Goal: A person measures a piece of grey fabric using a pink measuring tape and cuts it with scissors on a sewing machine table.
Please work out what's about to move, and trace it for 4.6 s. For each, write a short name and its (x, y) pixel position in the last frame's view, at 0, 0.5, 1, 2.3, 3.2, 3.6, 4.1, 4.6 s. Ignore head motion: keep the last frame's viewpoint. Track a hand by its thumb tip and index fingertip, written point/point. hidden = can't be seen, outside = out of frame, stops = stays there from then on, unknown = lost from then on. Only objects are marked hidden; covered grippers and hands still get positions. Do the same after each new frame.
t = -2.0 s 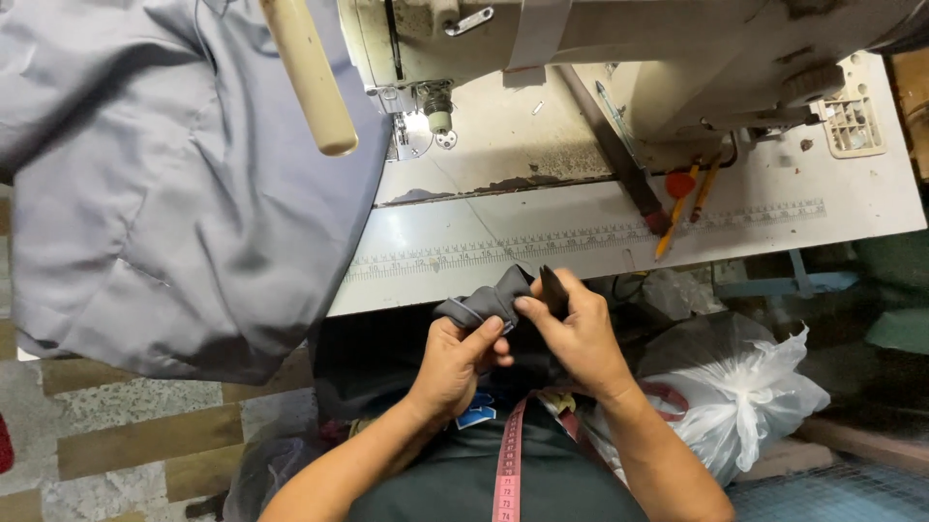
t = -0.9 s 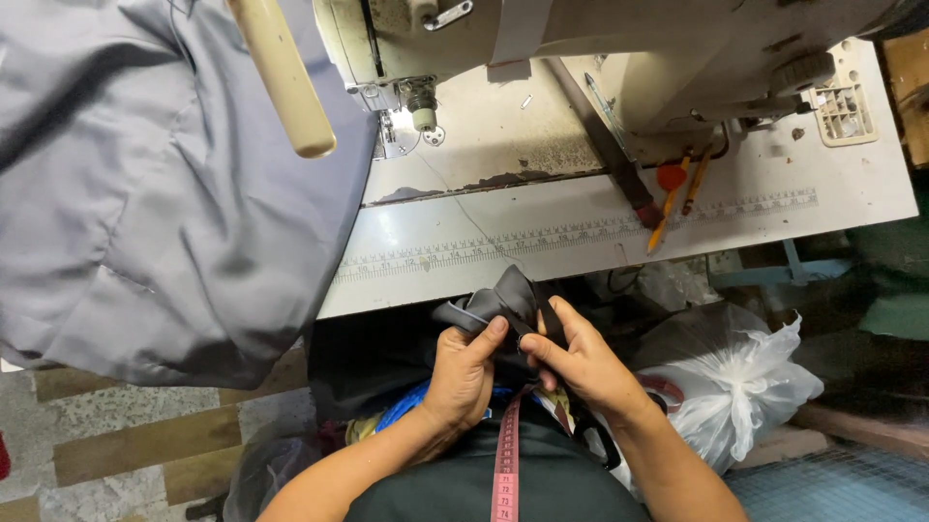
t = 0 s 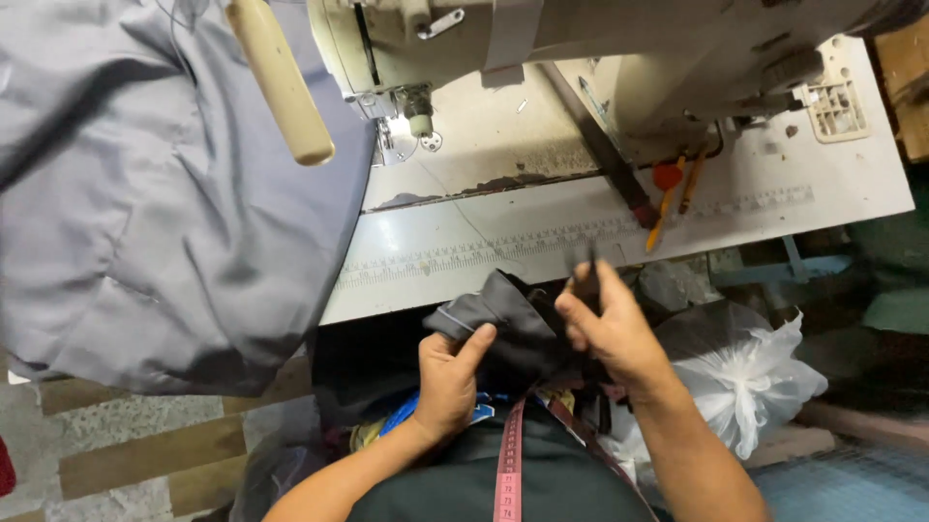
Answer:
black tailor's scissors: (588, 283) (537, 307) (521, 297) (479, 192) (444, 197) stops
dark grey fabric piece: (501, 322) (482, 312) (472, 315) (454, 324) (420, 360) (438, 401) (448, 375) (480, 321)
left hand: (491, 326)/(496, 315) (498, 321)/(498, 313) (487, 329)/(492, 318) (408, 289)/(419, 297) (424, 331)/(414, 331) (413, 409)/(431, 403) (408, 423)/(367, 425) (453, 325)/(443, 317)
right hand: (560, 297)/(573, 281) (499, 316)/(510, 286) (499, 294)/(506, 297) (386, 229)/(372, 205) (431, 353)/(428, 337) (456, 429)/(474, 408) (502, 408)/(531, 396) (496, 218)/(462, 225)

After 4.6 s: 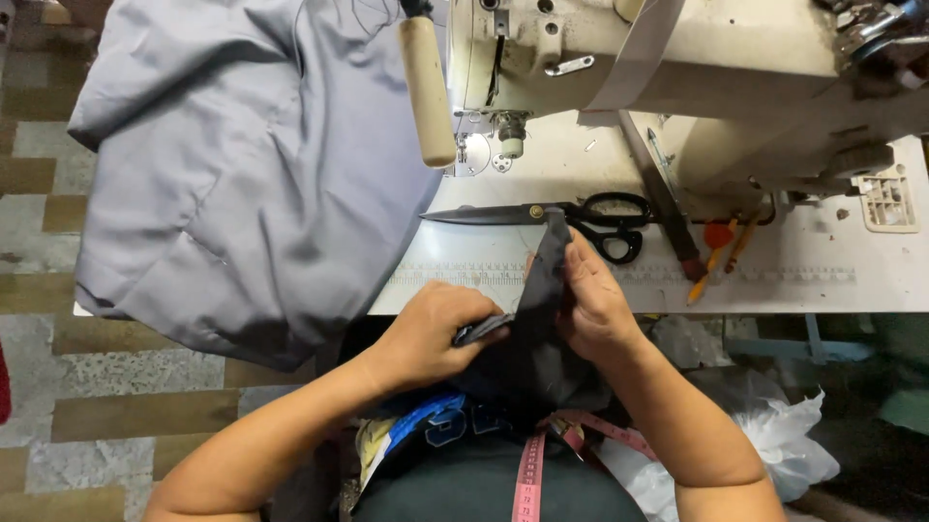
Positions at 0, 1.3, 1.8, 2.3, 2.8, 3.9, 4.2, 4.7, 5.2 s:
dark grey fabric piece: (537, 336) (461, 357) (443, 332) (467, 357) (457, 367) (461, 363) (467, 377) (479, 379) (496, 363)
left hand: (510, 335)/(499, 326) (399, 308)/(399, 303) (369, 244)/(376, 204) (515, 328)/(514, 312) (512, 332)/(511, 320) (459, 343)/(470, 323) (502, 345)/(499, 338) (498, 334)/(502, 336) (509, 376)/(520, 372)
right hand: (570, 242)/(536, 242) (537, 311)/(536, 307) (589, 260)/(591, 262) (569, 272)/(561, 260) (511, 308)/(518, 314) (522, 311)/(515, 303) (514, 300)/(517, 302) (500, 321)/(507, 303) (582, 273)/(582, 278)

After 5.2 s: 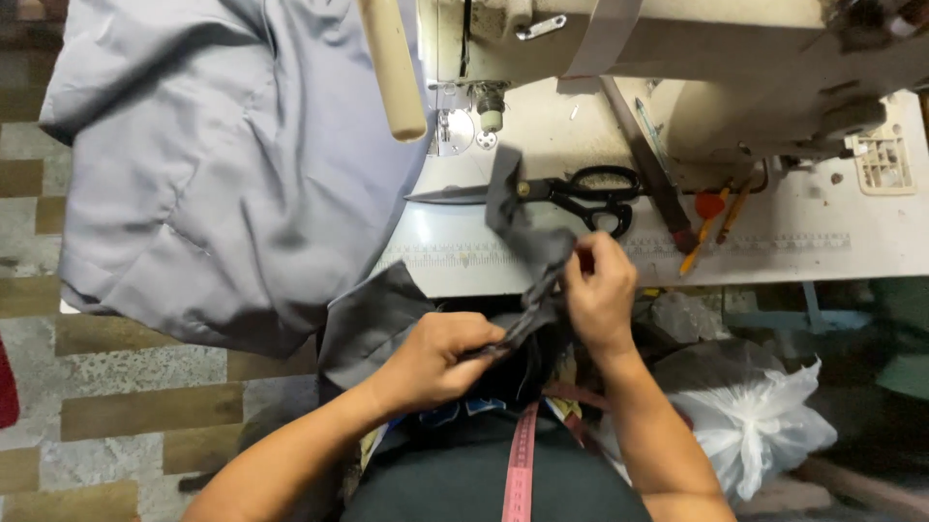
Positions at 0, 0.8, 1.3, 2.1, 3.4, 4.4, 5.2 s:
dark grey fabric piece: (486, 341) (483, 334) (507, 348) (510, 353) (514, 327) (496, 287) (497, 276)
left hand: (499, 353)/(510, 349) (488, 304)/(490, 285) (509, 353)/(487, 377) (476, 358)/(436, 377) (404, 357)/(386, 336) (295, 237)/(237, 231) (289, 236)/(295, 222)
right hand: (570, 247)/(571, 252) (518, 257)/(511, 250) (517, 261)/(491, 293) (657, 238)/(639, 253) (742, 255)/(711, 258) (727, 213)/(736, 214) (705, 196)/(717, 185)

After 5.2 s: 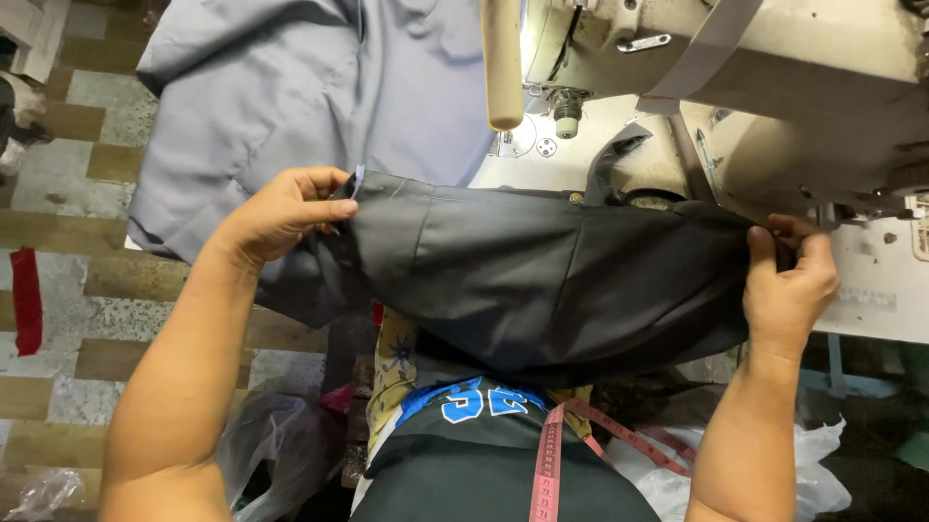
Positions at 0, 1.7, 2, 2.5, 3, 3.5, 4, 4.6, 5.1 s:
dark grey fabric piece: (544, 278) (491, 298) (456, 328) (505, 272) (468, 288) (466, 302) (476, 312) (463, 296) (465, 304)
left hand: (356, 208)/(361, 196) (479, 370)/(473, 349) (315, 277)/(331, 272) (461, 249)/(465, 215) (456, 246)/(465, 223) (461, 264)/(467, 248) (480, 277)/(483, 264) (466, 211)/(474, 214) (453, 231)/(466, 233)
right hand: (760, 233)/(775, 224) (542, 257)/(563, 231) (572, 285)/(578, 263) (578, 239)/(576, 233) (473, 266)/(499, 251) (491, 281)/(485, 276) (517, 286)/(506, 283) (496, 330)/(497, 320) (516, 296)/(512, 286)

